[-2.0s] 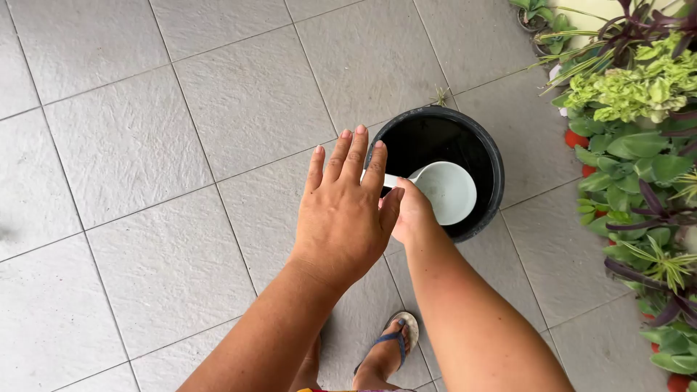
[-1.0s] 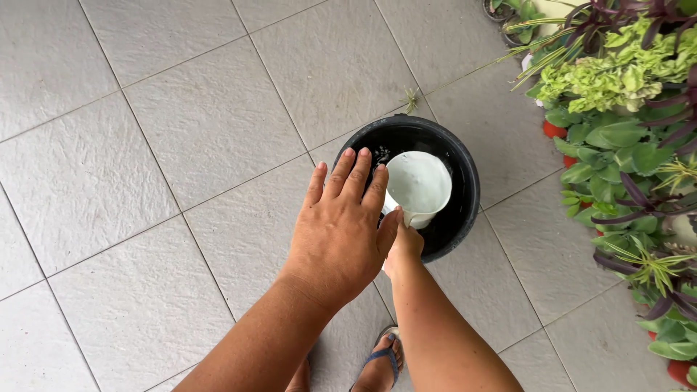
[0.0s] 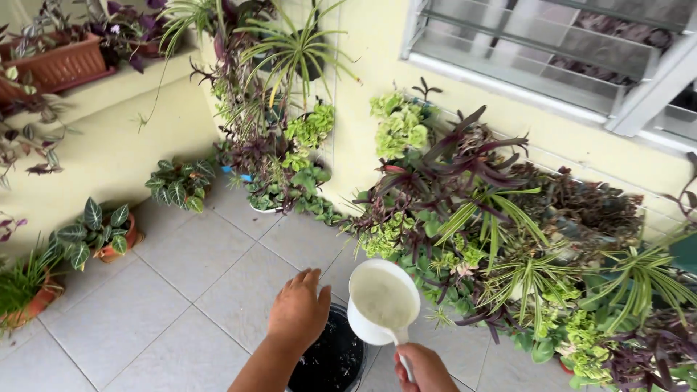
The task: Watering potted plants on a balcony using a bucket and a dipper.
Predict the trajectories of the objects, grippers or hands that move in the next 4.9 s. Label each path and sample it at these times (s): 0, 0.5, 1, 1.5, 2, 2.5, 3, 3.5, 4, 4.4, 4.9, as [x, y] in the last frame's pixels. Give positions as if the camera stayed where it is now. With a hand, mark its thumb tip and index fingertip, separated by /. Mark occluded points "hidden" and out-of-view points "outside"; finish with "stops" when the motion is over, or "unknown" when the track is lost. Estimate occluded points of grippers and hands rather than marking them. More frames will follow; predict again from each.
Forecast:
white plastic dipper: [384, 304] [459, 163] [459, 93] [441, 83] [444, 84] [475, 80] [510, 88] [508, 96] [515, 100] [520, 101] [521, 106]
left hand: [326, 288]/[316, 270] [399, 165]/[387, 157] [387, 119]/[386, 110] [376, 99]/[378, 89] [389, 96]/[390, 89] [419, 110]/[417, 105] [448, 132]/[450, 126] [445, 138]/[449, 138] [445, 137]/[447, 137] [443, 135]/[443, 137] [442, 129]/[442, 132]
right hand: [400, 348]/[399, 360] [484, 194]/[480, 207] [476, 98]/[474, 108] [454, 89]/[452, 97] [454, 90]/[454, 97] [497, 89]/[491, 99] [533, 100]/[526, 111] [528, 108]/[525, 119] [532, 113]/[528, 124] [535, 113]/[532, 124] [534, 119]/[531, 128]

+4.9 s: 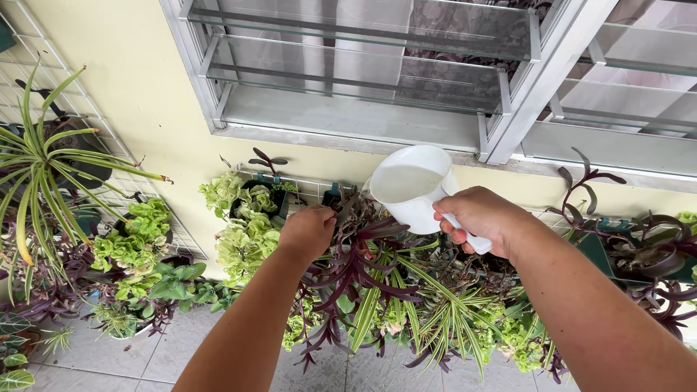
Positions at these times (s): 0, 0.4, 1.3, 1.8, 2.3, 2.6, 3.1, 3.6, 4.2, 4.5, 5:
white plastic dipper: [415, 189] [410, 181] [427, 187] [466, 212] [472, 220] [471, 222] [477, 220] [479, 221] [477, 211] [477, 215] [476, 217]
left hand: [331, 221]/[331, 220] [331, 221]/[334, 219] [337, 218]/[342, 207] [369, 216]/[373, 195] [387, 220]/[395, 206] [417, 275]/[433, 255] [417, 309]/[417, 296] [421, 298]/[418, 294] [399, 307]/[400, 302] [402, 305]/[402, 297] [435, 308]/[417, 262]
right hand: [437, 206]/[437, 219] [428, 197]/[429, 210] [459, 199]/[450, 211] [489, 237]/[485, 247] [483, 251]/[481, 257] [484, 253]/[479, 259] [493, 253]/[489, 261] [492, 258]/[491, 270] [485, 247]/[486, 264] [484, 252]/[486, 268] [482, 254]/[484, 271]

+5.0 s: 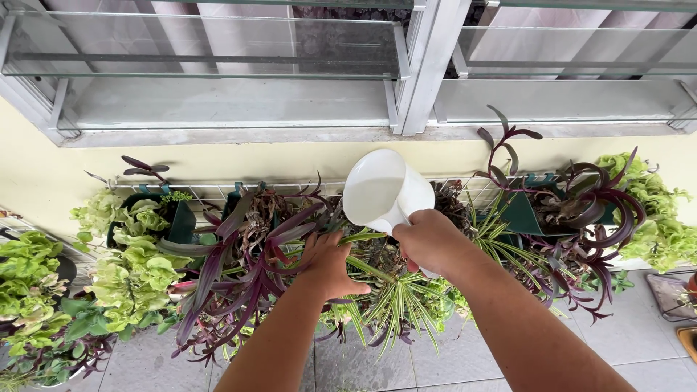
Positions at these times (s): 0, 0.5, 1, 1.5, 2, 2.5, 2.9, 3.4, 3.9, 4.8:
white plastic dipper: [388, 193] [399, 192] [479, 196] [487, 198] [497, 198] [509, 201] [490, 194] [494, 208] [375, 267] outside
left hand: [366, 293]/[346, 245] [344, 231]/[344, 225] [365, 219]/[375, 203] [362, 221]/[373, 205] [392, 241]/[402, 231] [397, 250]/[403, 245] [377, 240]/[387, 229] [371, 223]/[378, 208] [288, 280]/[283, 267] outside
right hand: [398, 233]/[403, 250] [423, 226]/[418, 235] [494, 236]/[487, 244] [489, 241]/[487, 249] [500, 242]/[498, 247] [504, 248]/[508, 249] [480, 245]/[492, 244] [507, 233]/[500, 238] [427, 333]/[425, 333] outside

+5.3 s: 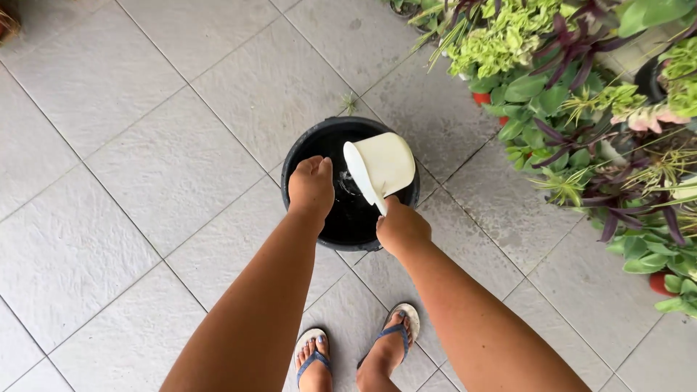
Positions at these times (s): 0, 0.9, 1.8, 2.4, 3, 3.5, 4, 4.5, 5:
left hand: [325, 160]/[320, 160] [342, 147]/[339, 149] unknown
right hand: [380, 218]/[387, 202] [415, 221]/[409, 230] unknown

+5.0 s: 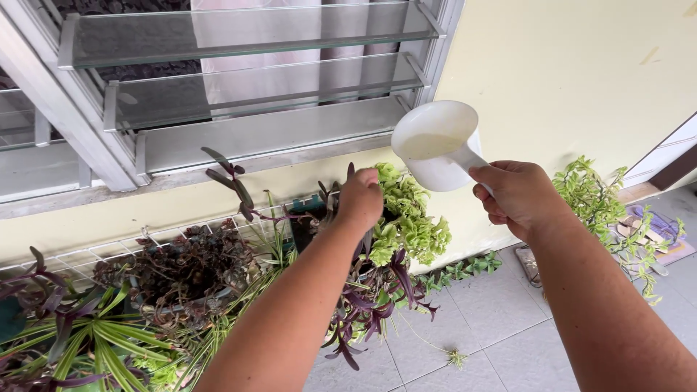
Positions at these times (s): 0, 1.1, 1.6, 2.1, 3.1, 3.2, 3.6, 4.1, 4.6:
white plastic dipper: [439, 146] [466, 155] [449, 161] [446, 155] [455, 153] [454, 152] [457, 154] [451, 165] [401, 198]
left hand: [373, 185]/[375, 173] [425, 204]/[400, 188] [420, 221]/[394, 197] [419, 223]/[396, 203] [415, 222]/[396, 208] [411, 219]/[395, 205] [392, 189]/[390, 182] [379, 169]/[374, 161] [282, 192]/[279, 186]
right hand: [474, 170]/[471, 180] [500, 184]/[493, 194] [475, 194]/[471, 203] [467, 192]/[469, 200] [475, 189]/[478, 197] [475, 189]/[478, 197] [478, 191]/[480, 199] [484, 190]/[478, 200] [472, 224]/[460, 232]

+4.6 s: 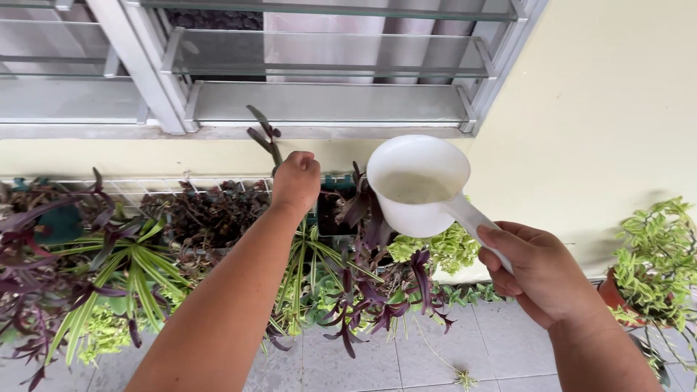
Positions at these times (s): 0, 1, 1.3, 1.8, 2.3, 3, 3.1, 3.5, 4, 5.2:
white plastic dipper: [420, 186] [349, 233] [362, 292] [371, 296] [379, 281] [381, 273] [382, 269] [388, 262] [387, 264] [391, 294]
left hand: [312, 160]/[311, 156] [273, 229]/[273, 226] [303, 260]/[306, 257] [357, 276]/[355, 273] [365, 282]/[358, 276] [360, 268]/[359, 267] [353, 247]/[358, 250] [365, 248]/[362, 258] [361, 250]/[354, 250] [360, 281]/[371, 284]
right hand: [486, 228]/[474, 234] [419, 294]/[408, 300] [413, 356]/[410, 374] [391, 339]/[395, 350] [411, 308]/[419, 299] [436, 263]/[443, 271] [440, 259]/[446, 268] [464, 258]/[467, 259] [466, 261]/[464, 265] [449, 306]/[452, 298]

